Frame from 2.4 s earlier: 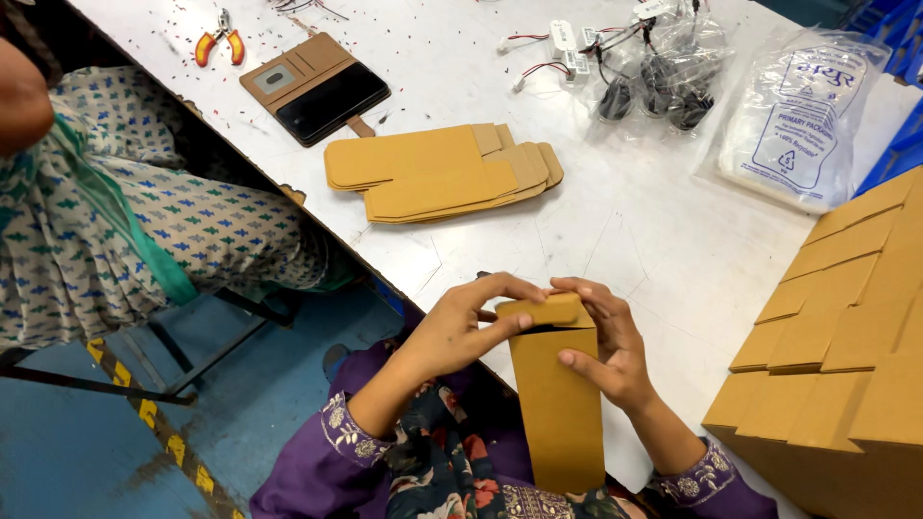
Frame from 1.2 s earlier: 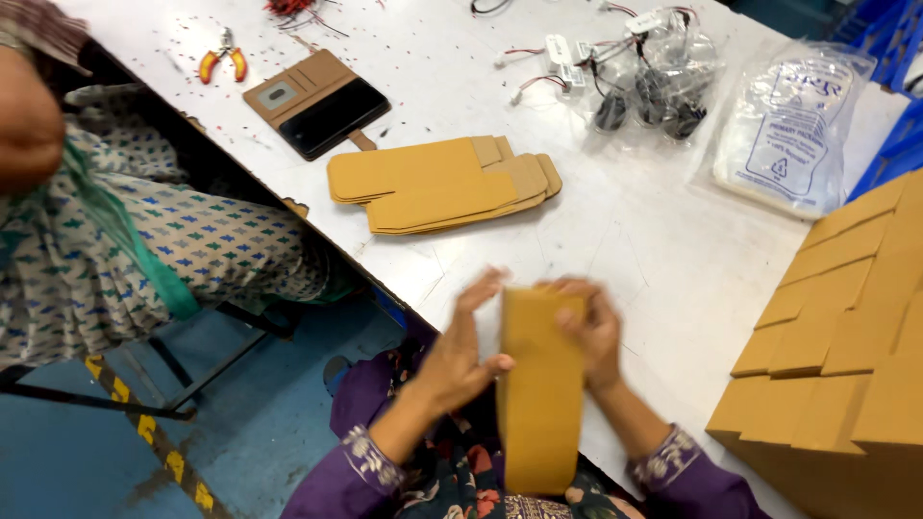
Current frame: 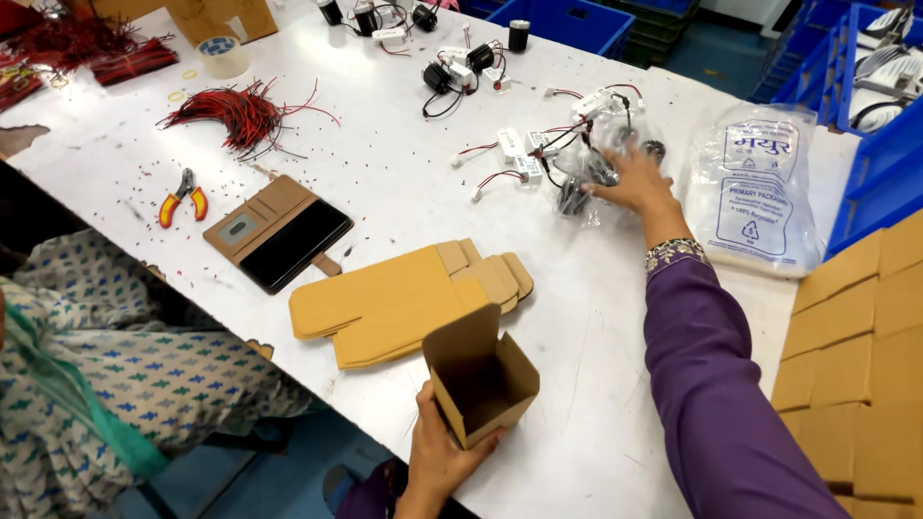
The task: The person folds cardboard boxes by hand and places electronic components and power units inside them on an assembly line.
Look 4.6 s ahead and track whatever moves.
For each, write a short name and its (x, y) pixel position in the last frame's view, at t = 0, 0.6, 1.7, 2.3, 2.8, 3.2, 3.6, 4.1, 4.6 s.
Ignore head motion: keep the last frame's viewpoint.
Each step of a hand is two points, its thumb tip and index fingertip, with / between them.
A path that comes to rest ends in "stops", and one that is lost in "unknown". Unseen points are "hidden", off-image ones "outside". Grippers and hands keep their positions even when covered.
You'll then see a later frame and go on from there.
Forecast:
brown cardboard box: (480, 386) (489, 373) (490, 374) (490, 371) (499, 375) (500, 373) (500, 371) stops
bagged black LED light with wired white driver: hidden (620, 234) (668, 331) (658, 314) (683, 339) (747, 282) (794, 294) (592, 325) (511, 371)
bagged black LED light with wired white driver: hidden hidden (653, 351) (642, 349) (601, 423) stops
right hand: (583, 189)/(607, 143) (608, 254)/(631, 219) (691, 307)/(729, 289) (641, 320)/(706, 284) (700, 304)/(683, 289) (786, 252)/(741, 238) (891, 280)/(842, 272) (589, 347)/(583, 277) (588, 350)/(563, 330)

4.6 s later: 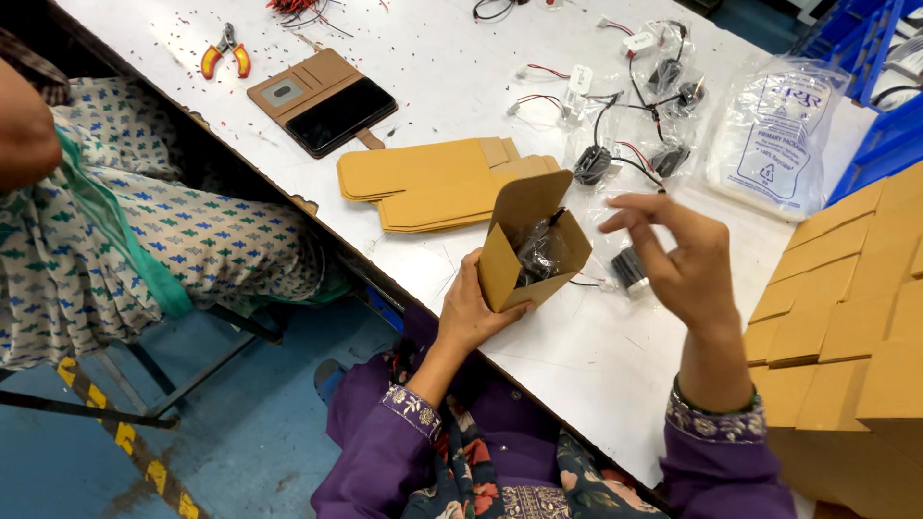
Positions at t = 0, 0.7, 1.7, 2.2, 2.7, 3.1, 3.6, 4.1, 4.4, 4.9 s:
brown cardboard box: (532, 251) (526, 251) (526, 247) (529, 255) (530, 255) (529, 258) (516, 264) (525, 257) stops
bagged black LED light with wired white driver: (538, 255) (533, 251) (540, 248) (541, 258) (538, 260) (528, 267) (521, 276) (523, 272) (521, 274) (529, 275)
left hand: (532, 308)/(489, 248) (530, 308)/(487, 249) (528, 307)/(484, 248) (524, 312)/(485, 252) (525, 313)/(484, 255) (524, 313)/(483, 254) (522, 311)/(479, 250) (523, 312)/(480, 253) (518, 314)/(464, 239) (528, 257)/(516, 206)
right hand: (627, 226)/(610, 205) (539, 252)/(542, 213) (621, 220)/(643, 172) (684, 109)/(680, 74) (652, 205)/(636, 160) (595, 233)/(585, 205) (523, 268)/(523, 256) (596, 255)/(590, 213) (558, 275)/(580, 202) (522, 299)/(558, 215)

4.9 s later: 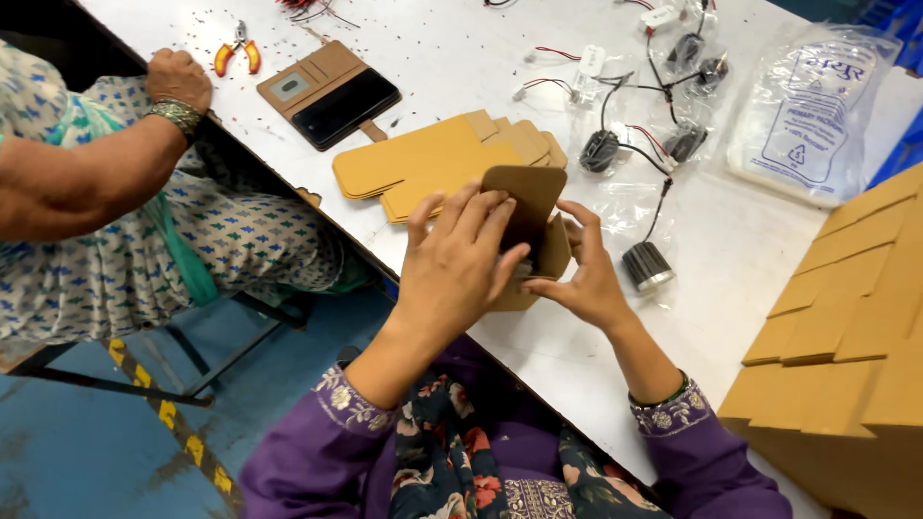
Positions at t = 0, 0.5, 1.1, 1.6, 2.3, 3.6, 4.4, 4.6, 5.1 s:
brown cardboard box: (525, 248) (518, 248) (511, 259) (513, 265) (523, 280) (518, 275) (509, 280) (511, 281) (513, 290)
left hand: (523, 249)/(508, 198) (519, 294)/(539, 228) (487, 258)/(510, 218) (505, 274)/(499, 231) (524, 317)/(517, 290) (513, 303)/(522, 271) (508, 322)/(523, 285) (509, 322)/(526, 286) (510, 330)/(518, 305)
right hand: (524, 291)/(562, 206) (516, 290)/(556, 233) (509, 293)/(522, 255) (519, 298)/(529, 262) (530, 302)/(553, 239) (514, 317)/(523, 251) (538, 316)/(526, 267) (529, 324)/(530, 293) (526, 328)/(532, 301)

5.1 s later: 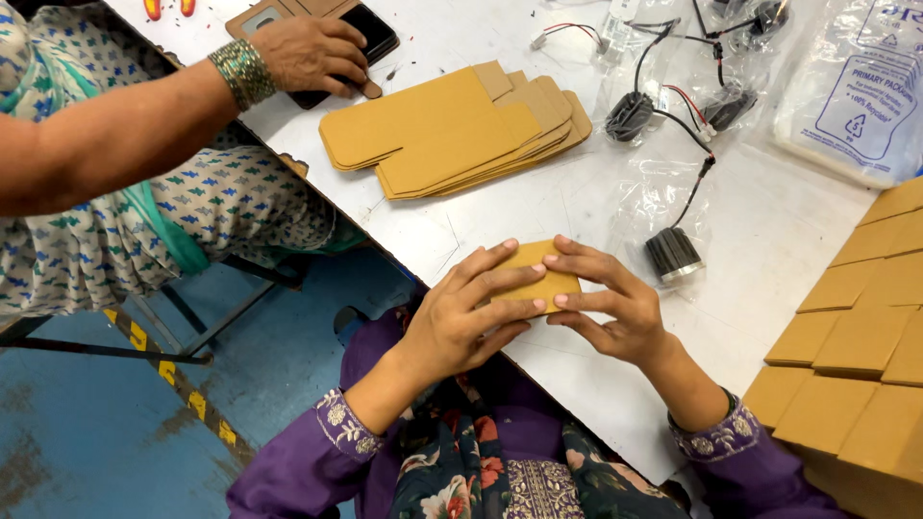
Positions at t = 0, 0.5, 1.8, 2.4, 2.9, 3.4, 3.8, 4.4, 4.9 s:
brown cardboard box: (534, 281) (535, 277) (535, 263) (533, 260) (530, 261) (715, 370) hidden hidden hidden
left hand: (528, 325)/(540, 302) (547, 321)/(548, 277) (543, 331)/(563, 279) (527, 308)/(528, 300) (516, 298)/(500, 223) (564, 374)/(561, 251) (665, 322)/(675, 270) (546, 233)/(552, 225) (506, 188)/(501, 169)
right hand: (545, 322)/(556, 296) (585, 300)/(583, 275) (582, 278)/(584, 257) (562, 294)/(571, 276) (544, 309)/(580, 255) (764, 464)/(875, 467) outside unknown

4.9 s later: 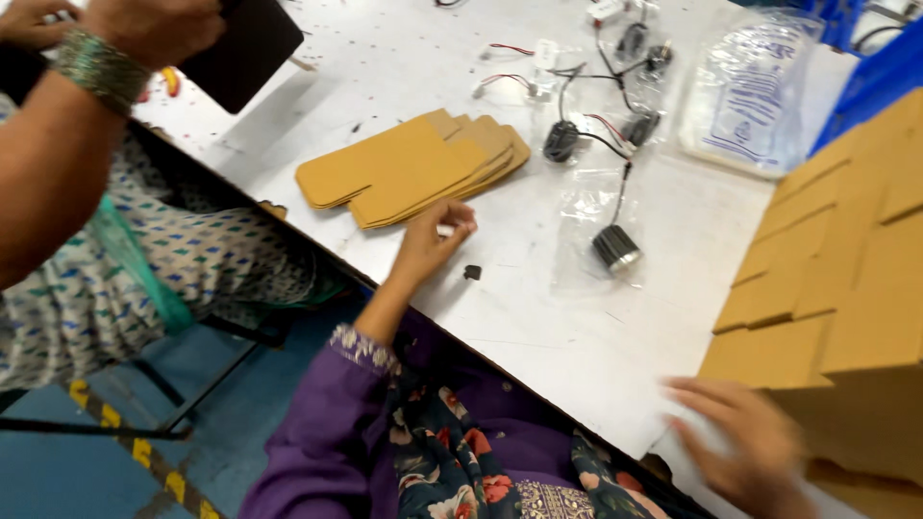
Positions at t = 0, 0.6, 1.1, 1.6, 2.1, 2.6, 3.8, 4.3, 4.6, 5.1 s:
brown cardboard box: (401, 167) (422, 163) (512, 163) (525, 252) (512, 272) (509, 298) (511, 262) (526, 255) (523, 300) (520, 319)
stack of flat cardboard box blanks: (414, 173) (437, 167) (416, 163) stops
left hand: (472, 225)/(467, 210) (412, 178)/(385, 134) (463, 207)/(445, 180) (498, 281)/(471, 240) (474, 295)/(468, 271) (485, 326)/(483, 315) (506, 329)/(458, 232) (515, 327)/(479, 218) (495, 380)/(483, 231) (501, 336)/(496, 267)
right hand: (682, 408)/(690, 384) (547, 456)/(522, 367) (563, 293)/(580, 239) (561, 257)/(535, 226) (531, 278)/(511, 251) (507, 360)/(493, 272) (519, 328)/(549, 234) (529, 331)/(586, 228) (544, 364)/(568, 248) (539, 348)/(537, 273)

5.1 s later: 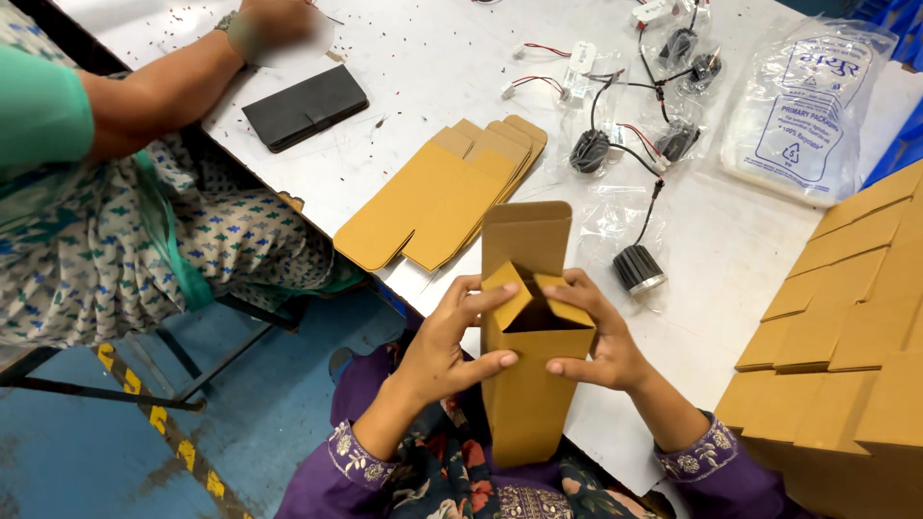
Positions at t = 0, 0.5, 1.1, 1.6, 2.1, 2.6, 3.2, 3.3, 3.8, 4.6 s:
brown cardboard box: (532, 353) (523, 363) (523, 380) (520, 392) (523, 394) (500, 319) (536, 257) (536, 251) (530, 250) (519, 238)
bagged black LED light with wired white driver: (637, 270) (637, 270) (637, 270) (637, 270) (637, 270) (637, 270) (640, 256) (678, 244) (530, 245) (519, 250)
left hand: (514, 361)/(509, 291) (501, 337)/(483, 274) (512, 365)/(501, 334) (491, 346)/(501, 322) (512, 389)/(505, 328) (493, 342)/(466, 284) (534, 314)/(493, 250) (536, 309)/(495, 248) (542, 299)/(497, 246) (518, 297)/(475, 226)
right hand: (552, 369)/(551, 293) (544, 361)/(542, 316) (537, 380)/(561, 279) (533, 392)/(545, 305) (538, 367)/(542, 324) (549, 261)/(555, 243) (666, 209)/(656, 205) (720, 213)/(706, 210) (534, 262)/(556, 227) (570, 339)/(601, 279)

